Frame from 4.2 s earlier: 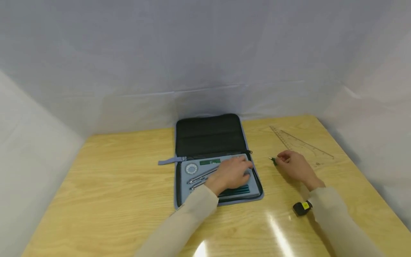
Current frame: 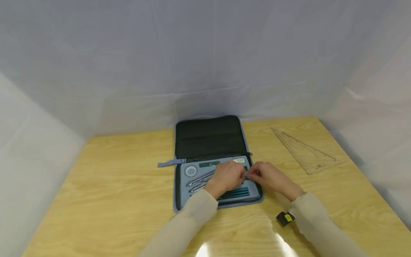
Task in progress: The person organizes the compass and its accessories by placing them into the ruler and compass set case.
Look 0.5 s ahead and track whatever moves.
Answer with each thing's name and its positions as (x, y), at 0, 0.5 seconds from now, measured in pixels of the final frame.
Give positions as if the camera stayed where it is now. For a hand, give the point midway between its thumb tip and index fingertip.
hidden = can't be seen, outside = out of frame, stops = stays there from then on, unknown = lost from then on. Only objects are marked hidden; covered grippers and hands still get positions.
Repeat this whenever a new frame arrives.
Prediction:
left hand: (233, 177) (232, 167)
right hand: (241, 175) (249, 168)

